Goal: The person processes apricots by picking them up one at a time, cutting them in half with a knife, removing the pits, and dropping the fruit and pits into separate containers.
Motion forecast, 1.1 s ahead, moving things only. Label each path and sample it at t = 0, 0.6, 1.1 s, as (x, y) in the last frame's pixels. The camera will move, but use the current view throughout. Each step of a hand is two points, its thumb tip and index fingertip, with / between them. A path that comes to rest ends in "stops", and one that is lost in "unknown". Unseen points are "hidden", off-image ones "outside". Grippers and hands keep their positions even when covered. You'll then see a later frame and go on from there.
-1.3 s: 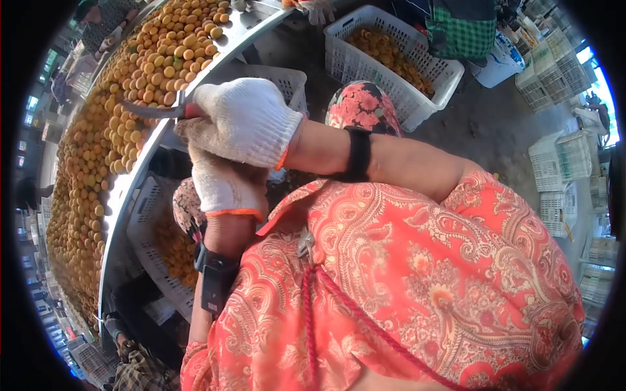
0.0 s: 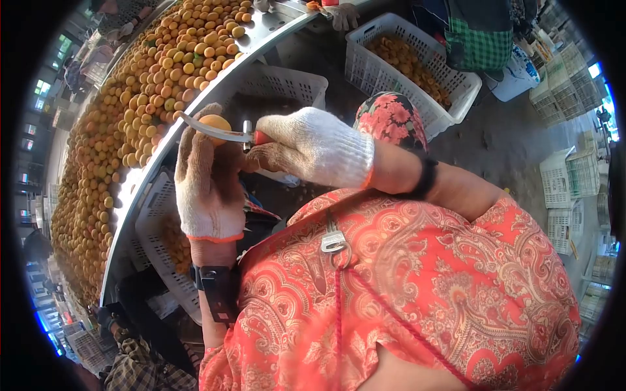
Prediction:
left hand: (197, 138)/(211, 113) (218, 148)/(211, 122) (219, 145)/(212, 118)
right hand: (256, 158)/(263, 147) (257, 163)/(264, 148) (259, 162)/(273, 153)

